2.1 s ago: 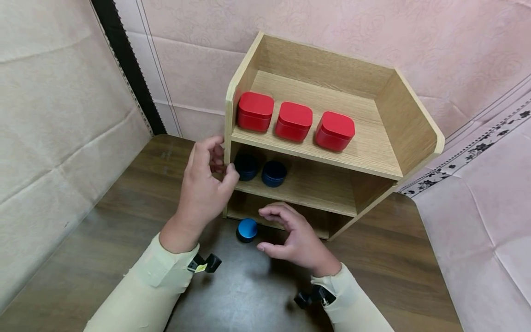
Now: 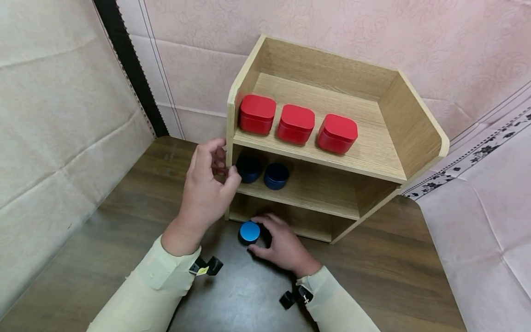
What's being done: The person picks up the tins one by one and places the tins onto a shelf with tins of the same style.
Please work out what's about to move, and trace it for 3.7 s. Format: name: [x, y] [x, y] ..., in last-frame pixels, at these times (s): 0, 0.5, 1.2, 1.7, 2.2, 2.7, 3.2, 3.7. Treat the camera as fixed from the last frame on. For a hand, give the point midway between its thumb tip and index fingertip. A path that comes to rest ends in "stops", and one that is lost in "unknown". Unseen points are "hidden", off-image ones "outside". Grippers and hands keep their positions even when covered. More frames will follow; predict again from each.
round blue tin: [250, 233] [250, 235] [257, 233] [263, 234] [276, 231] [294, 213] [309, 190] [310, 184]
right hand: [248, 234] [249, 235] [256, 235] [260, 235] [273, 232] [292, 213] [309, 190] [310, 184]

